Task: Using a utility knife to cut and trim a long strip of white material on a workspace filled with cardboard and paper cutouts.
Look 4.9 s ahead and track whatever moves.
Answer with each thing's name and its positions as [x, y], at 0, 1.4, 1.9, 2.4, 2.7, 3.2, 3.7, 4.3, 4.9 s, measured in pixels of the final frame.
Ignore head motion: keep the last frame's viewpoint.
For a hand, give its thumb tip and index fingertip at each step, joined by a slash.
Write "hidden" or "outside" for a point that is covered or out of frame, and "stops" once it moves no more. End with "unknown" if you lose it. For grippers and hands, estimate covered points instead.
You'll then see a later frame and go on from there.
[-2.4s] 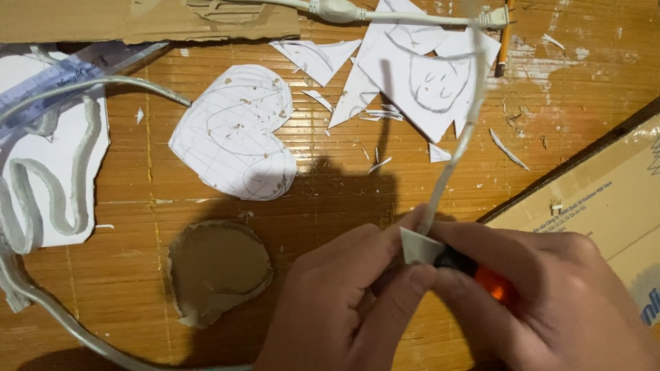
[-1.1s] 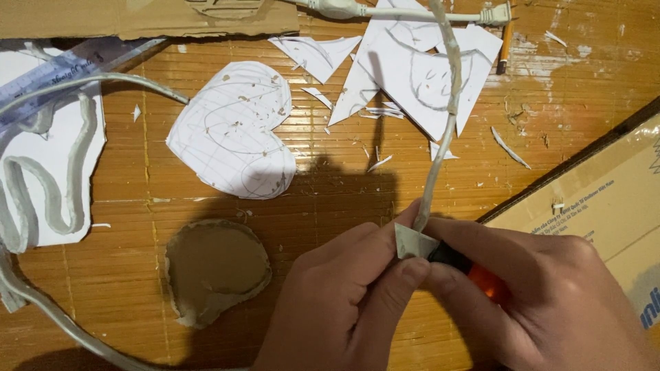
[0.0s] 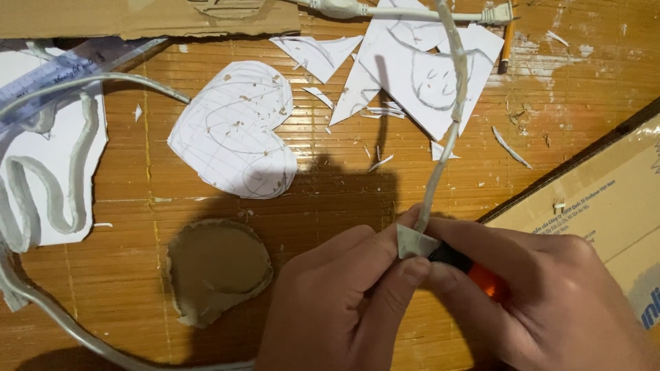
orange and black utility knife: [470, 268] [473, 264] [529, 240] [535, 237] [537, 234] [554, 246] [556, 246] [462, 283] [468, 248]
long white flexible strip: [435, 180] [448, 187] [462, 200] [502, 204] [505, 214] [511, 210] [506, 208] [435, 196] [429, 182]
left hand: [418, 272]/[430, 231] [416, 265]/[420, 252] [421, 270]/[432, 249] [415, 285]/[462, 271] [416, 298]/[471, 279] [433, 307]/[455, 268] [429, 299]/[454, 274] [416, 284]/[444, 252] [399, 277]/[428, 221]
right hand: [419, 276]/[431, 246] [425, 268]/[431, 258] [537, 197]/[469, 180] [504, 248]/[457, 223] [508, 244]/[459, 233] [491, 279]/[467, 232] [492, 263]/[469, 224] [422, 313]/[408, 305] [459, 270]/[449, 233]

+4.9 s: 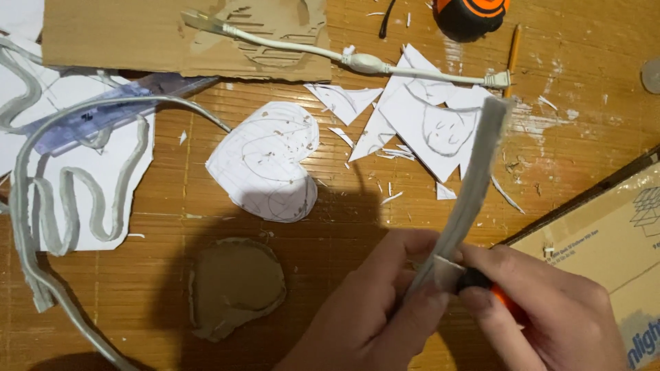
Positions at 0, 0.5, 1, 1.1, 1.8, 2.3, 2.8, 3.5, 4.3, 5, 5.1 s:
orange and black utility knife: [483, 284] [476, 290] [477, 286] [476, 286] [474, 281] [477, 280] [480, 281] [547, 270] [535, 286] [490, 275] [485, 275]
long white flexible strip: [456, 229] [454, 225] [455, 224] [455, 223] [445, 218] [445, 216] [450, 215] [466, 225] [481, 233] [482, 223] [481, 221]
left hand: [434, 302]/[454, 259] [436, 303]/[452, 230] [431, 290]/[447, 222] [430, 288]/[447, 225] [430, 285]/[440, 219] [431, 283]/[441, 219] [429, 281]/[446, 221] [442, 296]/[448, 238] [444, 307]/[452, 249] [437, 301]/[441, 250] [436, 302]/[439, 250]
right hand: [475, 302]/[466, 270] [462, 302]/[456, 274] [449, 294]/[459, 259] [445, 295]/[459, 259] [434, 285]/[453, 253] [444, 285]/[455, 251] [449, 293]/[455, 257] [480, 282]/[475, 263] [474, 286]/[476, 260] [456, 276]/[469, 277] [452, 275]/[464, 271]

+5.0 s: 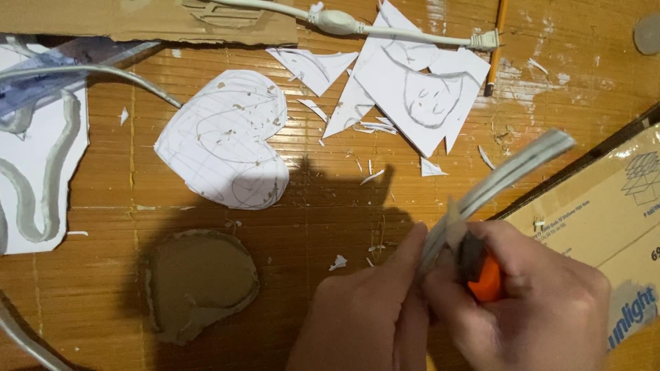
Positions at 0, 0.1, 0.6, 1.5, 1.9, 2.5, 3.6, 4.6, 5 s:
orange and black utility knife: [477, 263] [472, 263] [461, 274] [461, 269] [460, 270] [494, 265] [475, 278] stops
long white flexible strip: [469, 203] [469, 201] [450, 203] [450, 193] [449, 193] [431, 200] [449, 198] stops
left hand: [417, 295]/[422, 236] [416, 296]/[420, 236] [413, 282]/[442, 213] [405, 271]/[433, 226] [404, 265]/[430, 228] [399, 276]/[414, 215] [411, 288]/[428, 217] [406, 279]/[429, 225] [403, 279]/[428, 227]
right hand: [440, 265]/[454, 266] [434, 264]/[448, 259] [443, 286]/[437, 275] [427, 285]/[428, 243] [430, 281]/[432, 254] [481, 292]/[457, 253] [454, 294]/[440, 252] [442, 298]/[448, 253] [442, 296]/[445, 249]

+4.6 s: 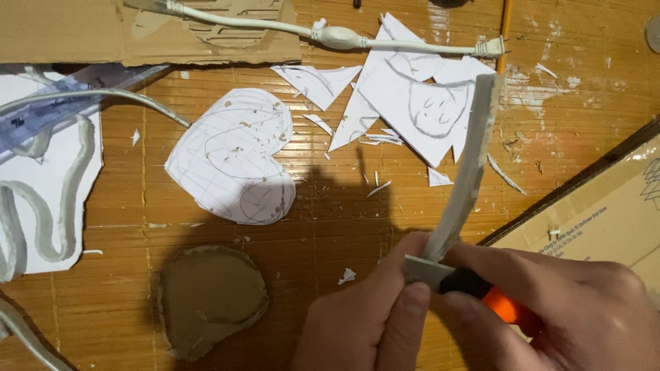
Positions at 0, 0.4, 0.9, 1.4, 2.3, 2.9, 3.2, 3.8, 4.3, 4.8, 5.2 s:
orange and black utility knife: [483, 293] [482, 294] [479, 292] [474, 291] [480, 291] [467, 291] [469, 292] [477, 290] [470, 292] [475, 288] [474, 296]
long white flexible strip: [455, 214] [452, 217] [449, 216] [443, 214] [447, 213] [429, 213] [438, 210] [441, 213] [433, 216] [431, 214] [428, 222]
left hand: [414, 294]/[436, 239] [412, 294]/[435, 241] [412, 296]/[425, 246] [406, 289]/[426, 247] [418, 294]/[430, 242] [408, 291]/[401, 252] [407, 289]/[424, 242] [413, 298]/[420, 238] [407, 298]/[412, 248] [402, 296]/[415, 271] [417, 307]/[416, 260]
right hand: [452, 311]/[457, 266] [452, 309]/[454, 262] [445, 303]/[447, 264] [439, 296]/[438, 256] [450, 301]/[451, 265] [433, 296]/[439, 264] [432, 298]/[434, 269] [438, 298]/[439, 266] [434, 301]/[442, 264] [438, 295]/[446, 261] [453, 319]/[447, 268]

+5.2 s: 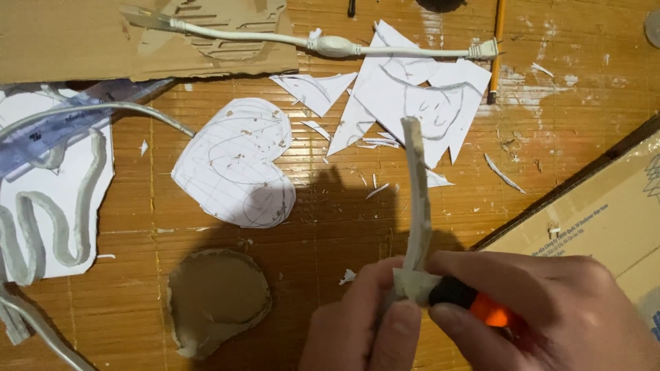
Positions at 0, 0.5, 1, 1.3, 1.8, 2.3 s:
left hand: [408, 312]/[411, 265] [403, 303]/[413, 265] [409, 315]/[424, 264] [406, 306]/[416, 265] [402, 305]/[417, 285] [400, 303]/[414, 288]
right hand: [450, 323]/[444, 273] [448, 314]/[446, 271] [459, 325]/[443, 280] [450, 318]/[448, 273] [446, 317]/[444, 275] [443, 307]/[442, 263]

